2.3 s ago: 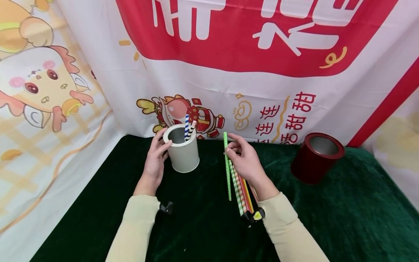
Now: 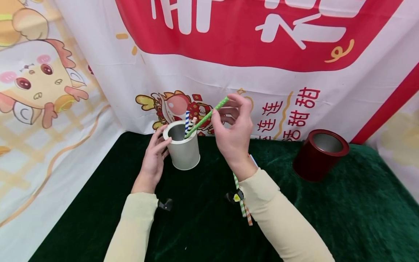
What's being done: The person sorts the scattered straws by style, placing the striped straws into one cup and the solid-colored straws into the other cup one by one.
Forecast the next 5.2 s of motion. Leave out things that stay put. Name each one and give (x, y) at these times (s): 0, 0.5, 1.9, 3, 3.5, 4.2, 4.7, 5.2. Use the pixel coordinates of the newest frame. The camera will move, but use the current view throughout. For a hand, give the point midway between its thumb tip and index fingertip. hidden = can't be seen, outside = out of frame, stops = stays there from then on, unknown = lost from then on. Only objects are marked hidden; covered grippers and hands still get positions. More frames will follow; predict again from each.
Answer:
green patterned straw: (206, 118) (193, 126) (191, 129) stops
green and white striped straw: (240, 195) (240, 195) (240, 195) (240, 195) (240, 195) (240, 187) stops
right hand: (218, 103) (199, 112) (187, 126) (231, 140) (234, 146) (228, 160) (227, 164) (227, 165)

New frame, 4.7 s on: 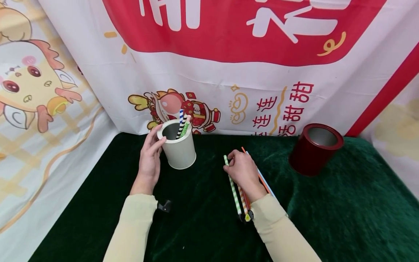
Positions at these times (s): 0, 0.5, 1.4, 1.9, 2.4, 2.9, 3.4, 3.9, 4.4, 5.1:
green and white striped straw: (232, 185) (233, 184) (233, 182) (232, 177) (231, 167) (229, 160) (229, 159) (230, 155) (233, 147) (234, 144)
right hand: (223, 162) (223, 162) (224, 162) (223, 155) (226, 144) (233, 132) (234, 133) (238, 131) (246, 125) (249, 122)

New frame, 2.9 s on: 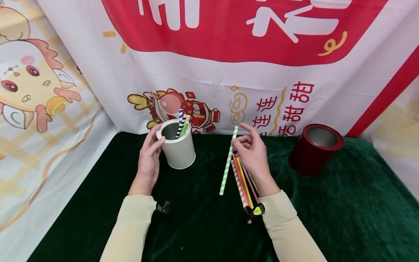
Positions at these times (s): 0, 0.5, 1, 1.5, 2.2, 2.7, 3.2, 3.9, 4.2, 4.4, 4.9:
green and white striped straw: (228, 161) (228, 160) (229, 156) (232, 148) (234, 145) (229, 128) (217, 119) (196, 120) (189, 125) stops
right hand: (232, 132) (233, 133) (238, 131) (245, 125) (249, 123) (247, 112) (234, 105) (203, 108) (193, 113) (188, 117) (184, 123)

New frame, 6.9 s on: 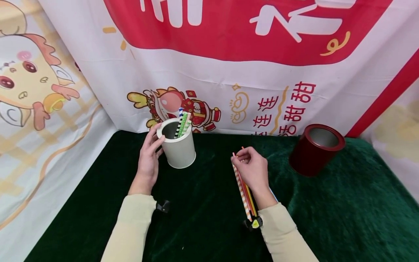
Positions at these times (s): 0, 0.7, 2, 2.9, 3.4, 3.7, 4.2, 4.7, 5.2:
orange and white striped straw: (242, 192) (239, 192) (239, 184) (237, 177) (232, 171) (233, 166) (234, 155) (232, 137) (218, 116)
right hand: (232, 155) (228, 167) (229, 161) (234, 149) (238, 140) (241, 136) (248, 129) (251, 116) (238, 98)

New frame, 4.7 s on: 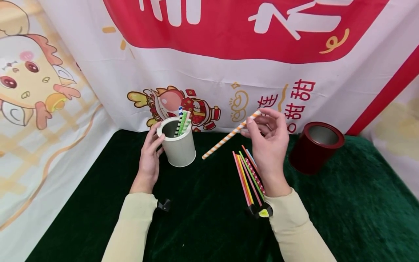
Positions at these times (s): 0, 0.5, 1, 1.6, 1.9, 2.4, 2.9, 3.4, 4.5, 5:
orange and white striped straw: (231, 135) (218, 115) (201, 115) (186, 125) (181, 130) stops
pink polka-dot straw: (257, 180) (257, 180) (257, 180) (257, 180) (257, 180) (257, 180) (257, 180) (257, 180) (257, 180) (261, 188)
right hand: (250, 114) (236, 96) (214, 98) (189, 113) (183, 119) (180, 123) (183, 124) (224, 131) (247, 159) (245, 163)

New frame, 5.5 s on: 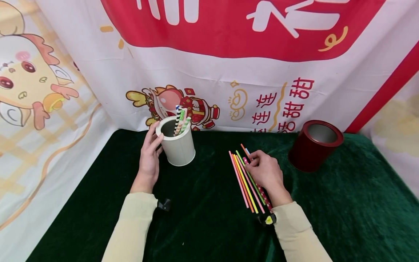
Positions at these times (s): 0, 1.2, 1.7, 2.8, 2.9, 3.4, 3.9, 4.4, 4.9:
pink polka-dot straw: (260, 187) (254, 175) (246, 161) (214, 115) (212, 114) (199, 116) (187, 123) (183, 125) (182, 126)
right hand: (245, 160) (252, 140) (257, 133) (236, 99) (232, 99) (215, 102) (197, 109) (184, 117) (179, 122)

